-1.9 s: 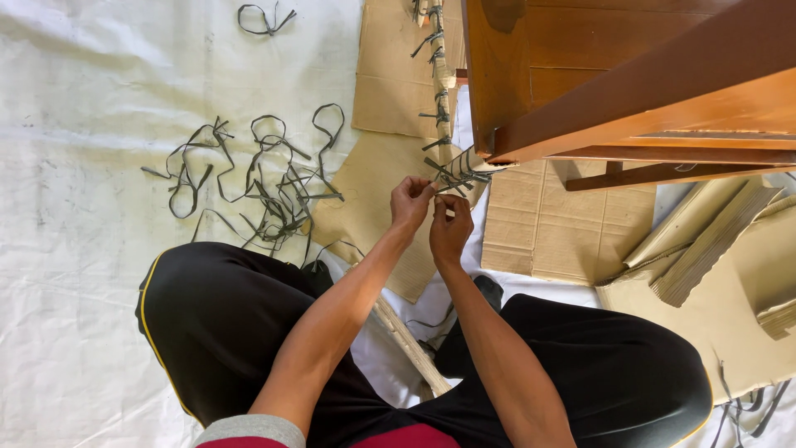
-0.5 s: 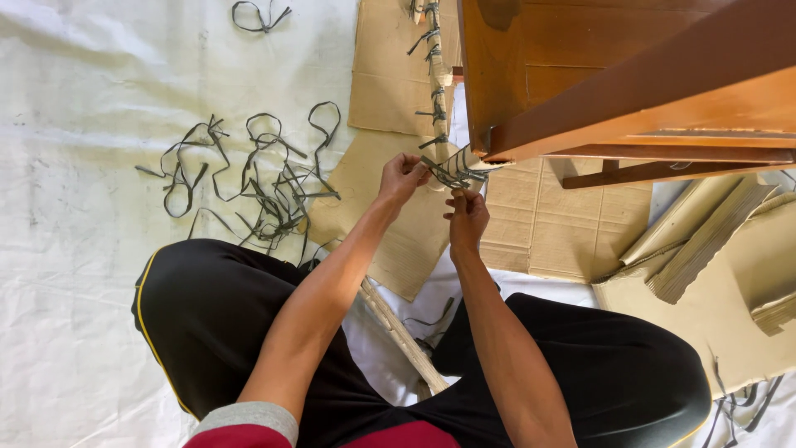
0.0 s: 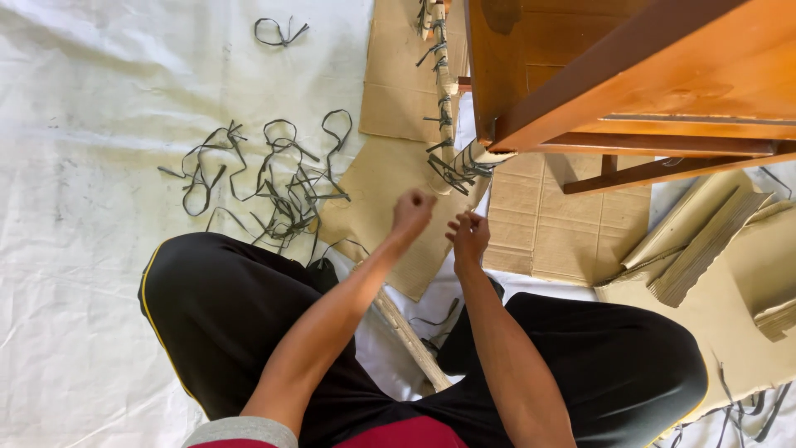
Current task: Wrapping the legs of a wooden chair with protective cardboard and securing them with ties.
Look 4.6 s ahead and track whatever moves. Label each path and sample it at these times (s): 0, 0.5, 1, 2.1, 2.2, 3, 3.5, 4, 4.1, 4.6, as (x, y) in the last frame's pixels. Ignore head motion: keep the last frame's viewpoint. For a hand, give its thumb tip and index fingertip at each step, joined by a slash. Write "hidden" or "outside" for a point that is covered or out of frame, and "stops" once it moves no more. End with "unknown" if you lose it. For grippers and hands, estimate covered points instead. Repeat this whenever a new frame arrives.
dark grey plastic tie: (440, 320) (440, 320) (440, 320) (440, 320) (446, 317) (486, 296) (497, 293) (502, 234) (507, 238) (505, 200)
small wooden stool: hidden hidden hidden outside outside (416, 416) stops
left hand: (437, 199)/(431, 205) outside outside (419, 378)/(414, 375) (419, 386)/(414, 384) (431, 368)/(431, 362) (268, 411)/(269, 415) (267, 280)/(264, 283) (301, 240)/(296, 239) (402, 184)/(404, 183)
right hand: (461, 214)/(465, 213) (428, 250)/(427, 246) (416, 248)/(418, 245) (409, 319)/(414, 319) (436, 293)/(438, 294) (470, 293)/(476, 305) (475, 273)/(475, 274) (499, 212)/(527, 202) (502, 211)/(537, 206) (510, 206)/(516, 207)

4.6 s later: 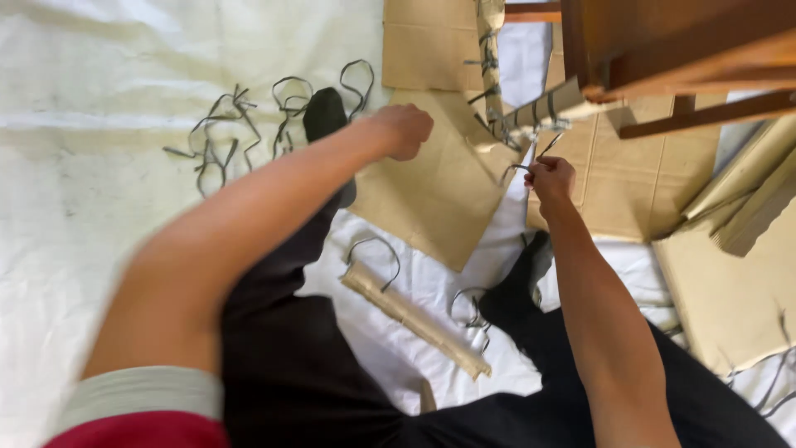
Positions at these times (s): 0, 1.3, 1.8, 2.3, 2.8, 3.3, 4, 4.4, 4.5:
dark grey plastic tie: (532, 164) (450, 108) (485, 141) (557, 158) (551, 157) (537, 134) (560, 125) (550, 138) (549, 139)
left hand: (414, 147)/(417, 145) (478, 153)/(481, 155) (468, 152)/(466, 150) (490, 162)/(487, 160) (477, 165)/(477, 165) (475, 184)/(476, 182) (476, 178)/(482, 168) (475, 174)/(476, 173) (473, 176)/(473, 172)
right hand: (533, 163)/(540, 163) (494, 153)/(491, 153) (521, 179)/(519, 180) (516, 181)/(510, 173) (502, 188)/(498, 175) (488, 174)/(488, 169) (488, 173)/(484, 168) (492, 176)/(491, 172) (492, 177)/(491, 174)

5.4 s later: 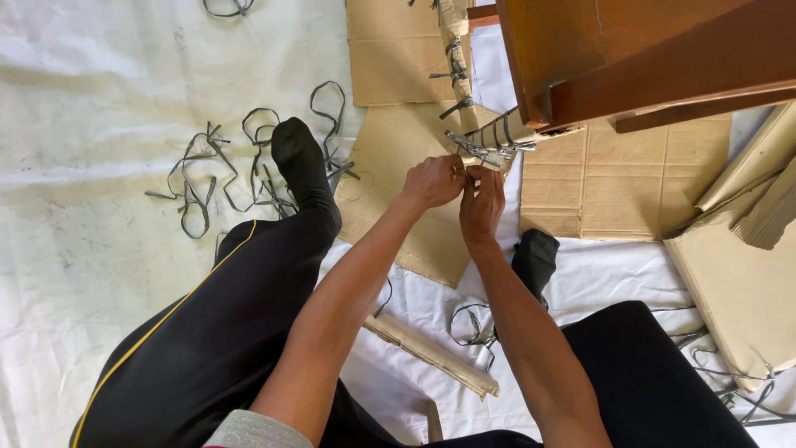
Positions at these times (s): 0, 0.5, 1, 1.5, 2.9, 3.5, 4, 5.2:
dark grey plastic tie: (466, 172) (469, 164) (473, 164) (483, 158) stops
left hand: (464, 174)/(458, 173) (470, 163)/(469, 162) (460, 144)/(459, 145) (456, 139)/(457, 141) (471, 154)/(470, 156) (483, 158)/(481, 154) stops
right hand: (468, 173)/(468, 174) (469, 168)/(473, 173) (482, 177)/(482, 182) (495, 176)/(502, 174) (488, 164)/(479, 167) (482, 167)/(490, 165) (472, 165)/(471, 165) (485, 171)/(478, 169)

